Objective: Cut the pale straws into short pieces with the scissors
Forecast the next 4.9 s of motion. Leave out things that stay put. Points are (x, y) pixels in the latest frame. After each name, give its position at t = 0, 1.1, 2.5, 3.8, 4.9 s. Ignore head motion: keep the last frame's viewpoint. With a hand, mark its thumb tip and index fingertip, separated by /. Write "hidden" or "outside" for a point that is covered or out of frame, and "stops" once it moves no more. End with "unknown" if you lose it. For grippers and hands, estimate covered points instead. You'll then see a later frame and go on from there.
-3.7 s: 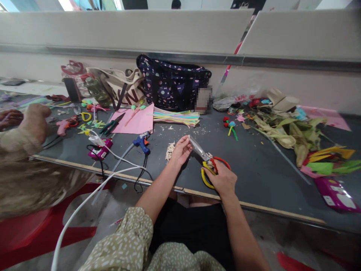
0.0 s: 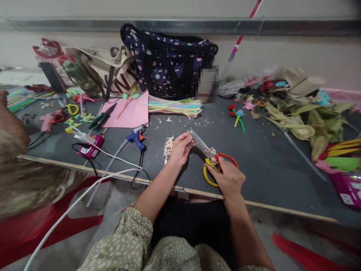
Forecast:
red and yellow handled scissors: (212, 157) (212, 156) (212, 157) (226, 152) (225, 153)
right hand: (209, 164)/(217, 157) (208, 165)/(215, 157) (208, 165)/(215, 157) (215, 160)/(228, 154) (219, 159)/(227, 154)

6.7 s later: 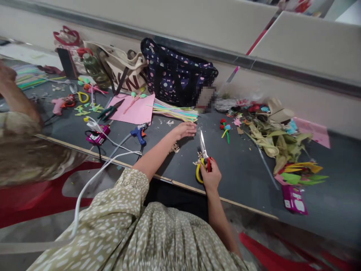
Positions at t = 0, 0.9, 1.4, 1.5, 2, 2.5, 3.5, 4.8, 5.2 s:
red and yellow handled scissors: (205, 158) (203, 157) (202, 158) (202, 159) (202, 158) (200, 158) (186, 157) stops
small bunch of pale straw scraps: (170, 123) (170, 123) (172, 122) (172, 122) (167, 121) (171, 122) (176, 129) (253, 111) hidden
left hand: (193, 127)/(193, 125) (167, 125)/(169, 118) (172, 124)/(174, 124) (172, 123)/(174, 125) (168, 121)/(169, 122) (170, 123)/(172, 124) (176, 128)/(179, 124) (165, 118)/(165, 115) (171, 121)/(165, 111)
right hand: (200, 164)/(207, 159) (200, 164)/(206, 161) (199, 164)/(205, 161) (199, 164)/(205, 161) (198, 164)/(204, 160) (196, 164)/(202, 159) (177, 133)/(181, 124) (254, 110)/(250, 113) (228, 141)/(226, 139)

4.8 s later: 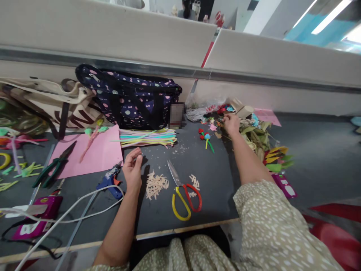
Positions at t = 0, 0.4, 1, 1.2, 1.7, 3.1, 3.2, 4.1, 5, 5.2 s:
red and yellow handled scissors: (181, 189) (181, 189) (181, 189) (182, 189) (189, 186) (230, 186) (228, 187) (231, 184) (195, 170) (194, 170)
short pale straw piece: hidden hidden hidden hidden hidden (195, 191) (195, 191) (195, 190) (171, 154) (171, 157)
left hand: (141, 157)/(140, 152) (149, 158)/(139, 146) (175, 207)/(176, 201) (166, 210)/(168, 199) (169, 196)/(163, 178) (169, 178)/(170, 176) (170, 183)/(171, 180) (195, 195)/(195, 195) (174, 160)/(171, 155) (171, 160)/(169, 157)
right hand: (225, 116)/(223, 118) (217, 157)/(214, 155) (194, 206)/(194, 200) (187, 208)/(189, 195) (199, 200)/(196, 182) (230, 194)/(225, 183) (228, 194)/(223, 183) (226, 189)/(224, 173) (194, 174)/(191, 164) (195, 176)/(192, 165)

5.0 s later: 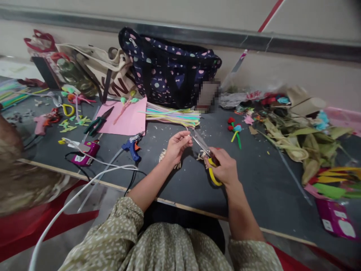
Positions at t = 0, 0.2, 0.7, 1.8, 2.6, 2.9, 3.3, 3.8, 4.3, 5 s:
red and yellow handled scissors: (210, 157) (208, 155) (204, 157) (202, 156) (206, 155) (206, 154) (206, 153) (205, 153) stops
left hand: (190, 138)/(189, 134) (187, 138)/(186, 135) (185, 137)/(183, 135) (185, 138)/(182, 136) (184, 137)/(182, 132) (183, 136)/(181, 133) (187, 138)/(185, 135) (184, 136)/(182, 132) stops

